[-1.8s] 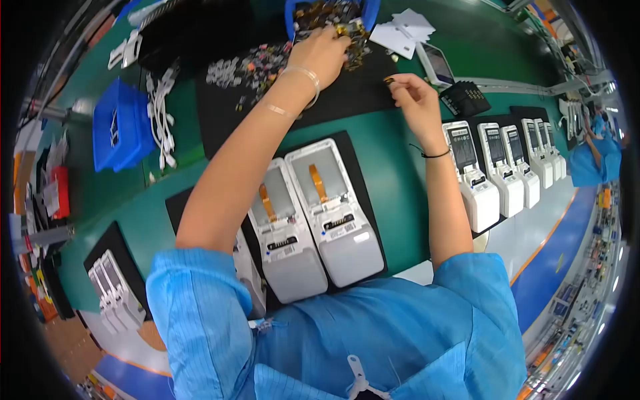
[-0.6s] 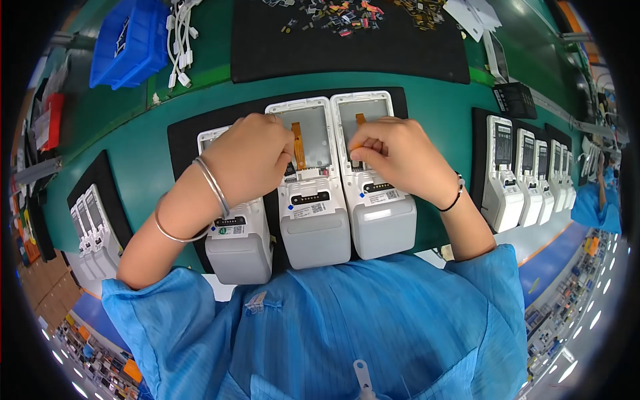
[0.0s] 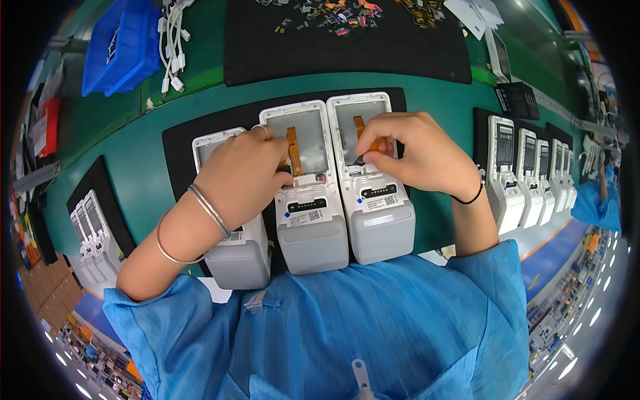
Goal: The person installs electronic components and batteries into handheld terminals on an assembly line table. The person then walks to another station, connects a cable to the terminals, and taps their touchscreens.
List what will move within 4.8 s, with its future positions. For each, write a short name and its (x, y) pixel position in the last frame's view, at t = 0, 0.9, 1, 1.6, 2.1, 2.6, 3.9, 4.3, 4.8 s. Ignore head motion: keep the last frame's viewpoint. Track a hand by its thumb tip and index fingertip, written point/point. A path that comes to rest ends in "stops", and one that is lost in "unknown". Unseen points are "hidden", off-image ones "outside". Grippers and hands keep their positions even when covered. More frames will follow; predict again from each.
left hand: (282, 176)/(275, 170) (305, 264)/(283, 184) (300, 261)/(283, 182) outside outside (393, 11)/outside outside outside outside
right hand: (371, 159)/(364, 151) (356, 199)/(336, 171) (360, 194)/(342, 170) (423, 54)/(425, 40) (415, 35)/(425, 28) (426, 32)/(432, 28) (402, 3)/outside outside outside

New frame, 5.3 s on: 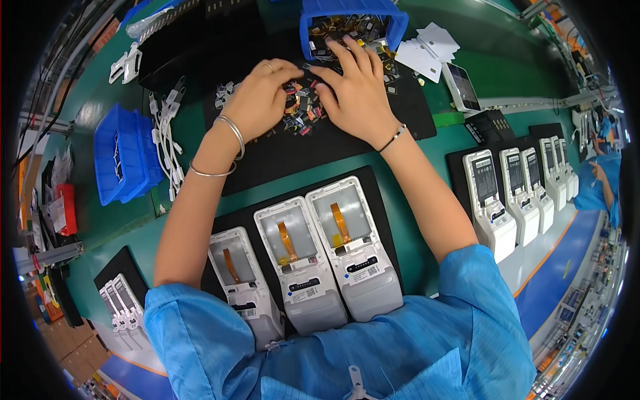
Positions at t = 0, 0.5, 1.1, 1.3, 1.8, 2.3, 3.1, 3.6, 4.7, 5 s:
small card with amber tape tab: hidden (369, 102) (371, 105) (389, 106) (321, 238) (283, 263) stops
small card with amber tape tab: hidden hidden hidden hidden (225, 231) (209, 299) (227, 284) (230, 287) hidden hidden
left hand: (274, 87)/(297, 74) (321, 87)/(324, 79) (358, 82)/(355, 71) (348, 68)/(343, 63) (221, 230)/(222, 223) (214, 303)/(202, 297) (223, 280)/(222, 276) (224, 292)/(223, 288) (377, 101)/(372, 84) (368, 104)/(361, 86)
right hand: (321, 88)/(318, 72) (376, 75)/(374, 62) (378, 112)/(382, 106) (388, 108)/(393, 105) (328, 237)/(317, 231) (280, 255)/(268, 252) (287, 261)/(262, 255) (299, 331)/(263, 285) (407, 127)/(402, 122) (389, 98)/(395, 92)

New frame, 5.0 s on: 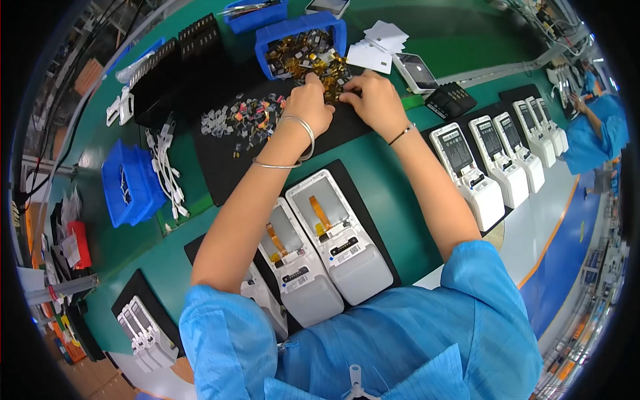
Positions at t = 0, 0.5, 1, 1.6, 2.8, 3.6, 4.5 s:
small card with amber tape tab: hidden (221, 259) (231, 286) stops
small card with amber tape tab: hidden hidden (351, 100) (351, 155) (322, 231) stops
left hand: (327, 107)/(319, 92) (216, 258)/(213, 249) (223, 284)/(223, 281) (222, 285)/(223, 282) (234, 303)/(229, 291) (230, 303)/(224, 288) (231, 301)/(214, 280)
right hand: (344, 97)/(349, 91) (347, 89)/(349, 83) (354, 104)/(347, 90) (350, 156)/(352, 147) (328, 226)/(324, 224) (323, 227)/(323, 224) (330, 279)/(324, 235)

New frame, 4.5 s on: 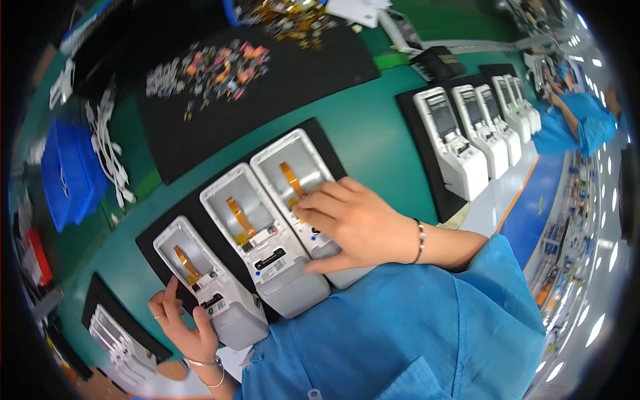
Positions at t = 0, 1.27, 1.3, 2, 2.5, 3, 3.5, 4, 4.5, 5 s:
flat black battery: hidden hidden hidden hidden hidden (290, 225) (291, 168) (291, 182) (285, 189) (285, 184)
flat black battery: hidden (253, 210) (243, 211) (165, 290) (182, 258) (237, 224) (200, 252) (180, 242) (207, 215) (235, 223)
flat black battery: hidden (243, 216) (235, 218) (163, 295) (178, 265) (230, 232) (193, 258) (172, 262) (183, 230) (186, 249)
left hand: (200, 304)/(176, 278) (196, 155)/(246, 166) (184, 161)/(232, 170) (121, 275)/(142, 256) (147, 244)/(161, 217) (218, 190)/(216, 193) (165, 264)/(180, 215) (161, 268)/(155, 222) (190, 232)/(169, 204) (163, 245)/(163, 240)
right hand: (315, 265)/(303, 212) (282, 236)/(256, 198) (276, 236)/(250, 198) (110, 2)/outside (114, 143)/(110, 113) (289, 206)/(278, 177) (287, 151)/(270, 134) (289, 167)/(271, 154) (297, 178)/(279, 160) (232, 221)/(215, 202)

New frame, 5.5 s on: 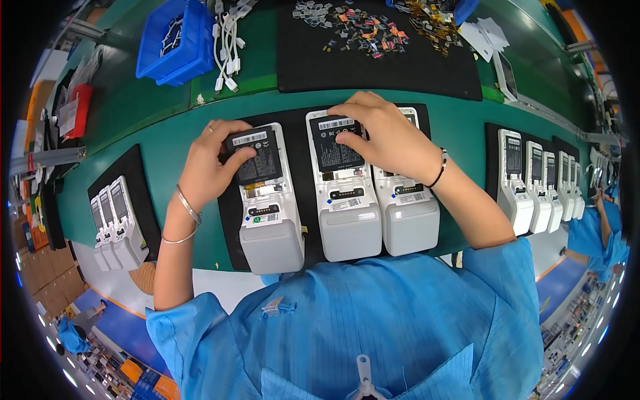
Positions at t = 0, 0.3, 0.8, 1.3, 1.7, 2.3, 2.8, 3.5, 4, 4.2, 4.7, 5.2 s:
flat black battery: (257, 155) (259, 160) (256, 162) (247, 171) (255, 162) (265, 161) (265, 161) (248, 158) stops
left hand: (249, 153)/(245, 131) (254, 161)/(250, 135) (247, 173)/(248, 130) (233, 176)/(233, 159) (241, 157)/(241, 138) (260, 182)/(258, 141) (279, 184)/(259, 142) (330, 171)/(316, 116) (325, 166)/(315, 119) (326, 169)/(316, 121) (330, 174)/(320, 118) (329, 168)/(318, 122)
right hand: (341, 138)/(332, 109) (346, 151)/(338, 112) (343, 159)/(339, 112) (343, 159)/(336, 115) (342, 156)/(335, 116) (342, 156)/(328, 114) (345, 160)/(331, 126) (345, 152)/(344, 118) (342, 157)/(342, 120) (341, 155)/(342, 117) (343, 154)/(345, 121) (342, 162)/(342, 141)

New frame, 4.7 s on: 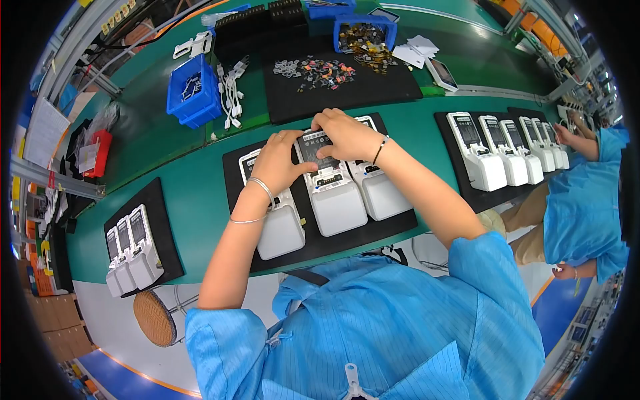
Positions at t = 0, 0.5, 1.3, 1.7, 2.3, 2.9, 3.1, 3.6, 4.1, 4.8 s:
flat black battery: (318, 151) (315, 154) (245, 164) stops
left hand: (314, 170)/(301, 133) (314, 168)/(300, 137) (231, 223)/(216, 208) (245, 242)/(233, 233) (179, 264)/(180, 263) (158, 287)/(167, 291) (155, 291)/(164, 298) (111, 302)/(123, 323) (125, 281)/(135, 278) (198, 218)/(183, 222)
right hand: (321, 155)/(318, 131) (322, 162)/(319, 147) (398, 162)/(398, 142) (389, 182)/(380, 163) (316, 191)/(314, 164) (355, 203)/(357, 181) (296, 232)/(289, 214) (154, 326)/(167, 335) (354, 302)/(364, 296) (309, 168)/(329, 184)

